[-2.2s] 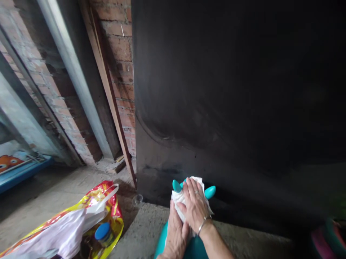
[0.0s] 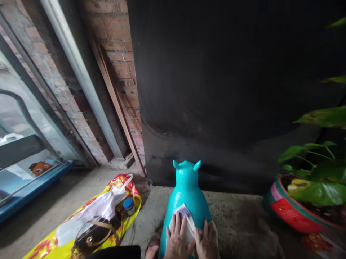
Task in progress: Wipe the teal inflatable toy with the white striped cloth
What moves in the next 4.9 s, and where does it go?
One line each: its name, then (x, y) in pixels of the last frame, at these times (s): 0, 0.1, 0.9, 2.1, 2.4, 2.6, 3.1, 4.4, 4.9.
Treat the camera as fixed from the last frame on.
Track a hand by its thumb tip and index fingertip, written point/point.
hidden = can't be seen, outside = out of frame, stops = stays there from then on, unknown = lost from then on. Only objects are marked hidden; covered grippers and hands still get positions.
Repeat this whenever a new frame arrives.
white cloth with purple stripes: (190, 227) (191, 233) (193, 249) (190, 222) (188, 229) (186, 226) (187, 209) (189, 235) (192, 232)
left hand: (193, 241)/(184, 217) (191, 248)/(183, 221) (184, 253)/(188, 246) (165, 247)/(169, 241) (165, 246)/(169, 241) (177, 227)/(176, 214) (182, 209)/(178, 196) (185, 234)/(182, 217) (185, 232)/(183, 215)

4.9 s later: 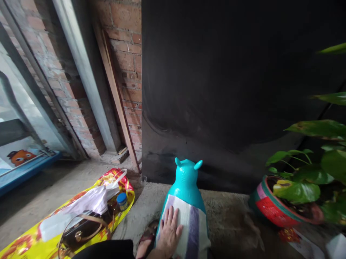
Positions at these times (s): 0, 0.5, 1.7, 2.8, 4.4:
white cloth with purple stripes: (185, 226) (183, 222) (183, 212) (180, 213) (179, 226)
left hand: (179, 226)/(177, 211) (178, 227)/(176, 212) (177, 215)/(174, 203) (173, 211)/(169, 204) (168, 226)/(164, 218)

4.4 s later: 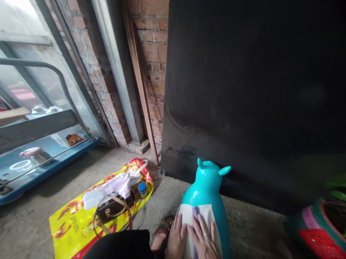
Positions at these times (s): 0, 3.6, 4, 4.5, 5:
white cloth with purple stripes: (195, 229) (204, 218) (204, 202) (211, 230) (204, 222)
left hand: (184, 226)/(180, 215) (203, 234)/(204, 215) (209, 216)/(209, 199) (211, 248)/(219, 238) (200, 234)/(200, 214)
right hand: (192, 242)/(187, 226) (216, 220)/(217, 208) (219, 202)/(217, 196) unknown

